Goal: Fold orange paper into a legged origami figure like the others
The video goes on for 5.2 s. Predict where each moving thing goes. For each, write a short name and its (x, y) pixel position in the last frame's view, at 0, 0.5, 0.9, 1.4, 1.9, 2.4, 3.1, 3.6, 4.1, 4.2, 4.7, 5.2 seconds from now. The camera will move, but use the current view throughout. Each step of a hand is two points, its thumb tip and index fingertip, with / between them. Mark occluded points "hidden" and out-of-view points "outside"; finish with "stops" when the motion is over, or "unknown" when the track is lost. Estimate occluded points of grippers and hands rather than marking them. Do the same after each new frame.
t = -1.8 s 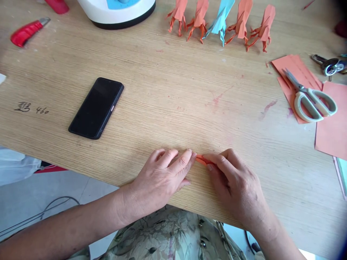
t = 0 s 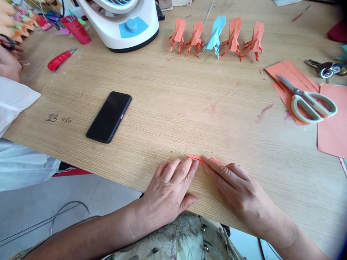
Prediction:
partly folded orange origami figure: (202, 160) (201, 160) (200, 160) (201, 159) (201, 159) (201, 160) (206, 162) (209, 164) stops
left hand: (198, 196)/(196, 163) (189, 185)/(187, 158) (188, 183)/(187, 158) (186, 184)/(187, 156) (191, 185)/(195, 159) (191, 189)/(196, 161) (189, 187)/(203, 163) (200, 205)/(204, 165) (200, 209)/(205, 168) (201, 211)/(206, 168) (209, 208)/(205, 158) (211, 203)/(207, 157)
right hand: (219, 186)/(203, 164) (222, 186)/(206, 163) (222, 187)/(207, 165) (219, 185)/(204, 163) (219, 185)/(204, 165) (219, 183)/(204, 164) (226, 182)/(208, 164) (228, 185)/(212, 169) (227, 185)/(212, 167) (227, 186)/(212, 168) (227, 186)/(212, 167) (230, 184)/(217, 168)

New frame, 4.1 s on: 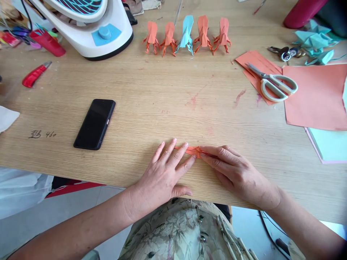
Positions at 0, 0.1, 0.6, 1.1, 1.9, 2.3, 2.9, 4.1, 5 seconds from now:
partly folded orange origami figure: (197, 151) (197, 151) (197, 151) (199, 151) (204, 159) (204, 143) (207, 139) (205, 147) (196, 142)
left hand: (194, 195)/(194, 157) (195, 196)/(195, 157) (201, 192)/(192, 148) (203, 187)/(194, 147) (197, 163)/(199, 154) (210, 156)/(201, 147) (220, 147)/(207, 139) (220, 157)/(205, 146) (199, 139)/(193, 136)
right hand: (214, 168)/(198, 154) (214, 169)/(197, 154) (214, 169)/(197, 154) (215, 166)/(201, 154) (212, 162)/(208, 162) (204, 151)/(206, 141) (209, 139)/(212, 133) (215, 125)/(202, 129) (206, 133)/(212, 129)

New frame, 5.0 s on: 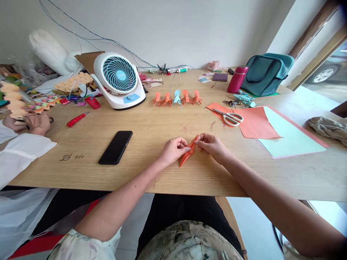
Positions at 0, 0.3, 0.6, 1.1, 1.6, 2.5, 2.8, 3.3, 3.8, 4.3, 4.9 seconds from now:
left hand: (191, 149)/(187, 148) (189, 150)/(189, 148) (188, 150)/(190, 152) (191, 160)/(197, 154) (189, 157)/(195, 154) (194, 157)/(197, 151) (193, 157)/(197, 152) (193, 158)/(198, 153) stops
right hand: (193, 141)/(198, 141) (193, 141)/(198, 142) (190, 144)/(195, 140) (194, 145)/(192, 140) (199, 145)/(196, 147) (198, 147)/(199, 145) (197, 147)/(198, 146) (197, 148)/(200, 148) (197, 147)/(198, 150) (197, 145)/(198, 151) (205, 145)/(200, 149)

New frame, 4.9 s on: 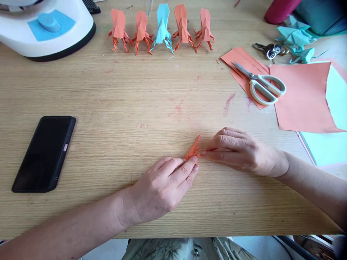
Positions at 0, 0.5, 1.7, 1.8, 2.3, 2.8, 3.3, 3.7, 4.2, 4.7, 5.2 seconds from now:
left hand: (189, 179)/(198, 169) (189, 178)/(198, 167) (189, 177)/(199, 168) (189, 178)/(198, 168) (188, 179)/(199, 168) (186, 178)/(199, 166) (187, 180)/(198, 166) (189, 187)/(197, 167) (186, 191)/(199, 167) (187, 188)/(193, 167) (187, 182)/(194, 162)
right hand: (217, 156)/(205, 159) (206, 151)/(200, 154) (202, 154)/(203, 158) (204, 157)/(204, 160) (215, 162)/(209, 165) (215, 169)/(207, 166) (217, 183)/(208, 159) (213, 188)/(204, 157) (205, 189)/(199, 158) (205, 189)/(200, 161) (206, 184)/(202, 164)

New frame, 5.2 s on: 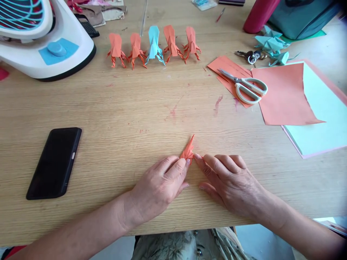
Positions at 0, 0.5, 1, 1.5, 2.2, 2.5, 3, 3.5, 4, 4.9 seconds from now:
partly folded orange origami figure: (188, 153) (188, 152) (188, 152) (189, 152) (191, 154) (195, 163) (196, 158) (196, 156) (194, 149) (194, 151)
left hand: (185, 179)/(190, 160) (187, 179)/(190, 159) (188, 178)/(189, 157) (187, 181)/(189, 158) (199, 186)/(196, 159) (186, 175)/(195, 171) (188, 169)/(197, 163) (182, 167)/(194, 165) (183, 167)/(195, 164) (191, 152)/(187, 146)
right hand: (202, 179)/(198, 161) (202, 177)/(194, 160) (199, 176)/(193, 162) (201, 177)/(198, 156) (207, 180)/(209, 155) (202, 180)/(192, 167) (204, 176)/(194, 163) (209, 173)/(196, 159) (204, 179)/(193, 158) (203, 174)/(190, 160)

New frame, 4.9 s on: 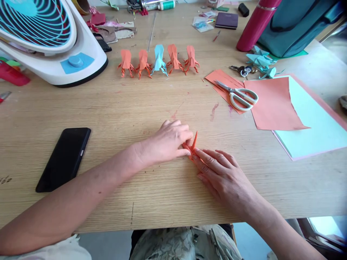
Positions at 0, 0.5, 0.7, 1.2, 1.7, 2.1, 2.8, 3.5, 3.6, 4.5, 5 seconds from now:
partly folded orange origami figure: (192, 152) (192, 152) (192, 152) (192, 153) (192, 153) (192, 153) (191, 151) (191, 148) (191, 148) (195, 155) (191, 161)
left hand: (190, 152)/(186, 147) (189, 150)/(187, 150) (188, 147)/(187, 150) (189, 149)/(187, 152) (187, 150)/(187, 154) (187, 150)/(189, 153) (182, 160)/(191, 155) (184, 165)/(193, 153) (185, 164)/(193, 153) (184, 164)/(193, 155) (184, 159)/(183, 161)
right hand: (201, 172)/(189, 159) (202, 171)/(186, 157) (202, 170)/(187, 156) (201, 170)/(189, 157) (202, 169)/(190, 159) (201, 170)/(190, 159) (201, 169)/(192, 162) (201, 169)/(190, 159) (201, 169)/(189, 158) (200, 164)/(191, 159) (194, 157)/(196, 162)

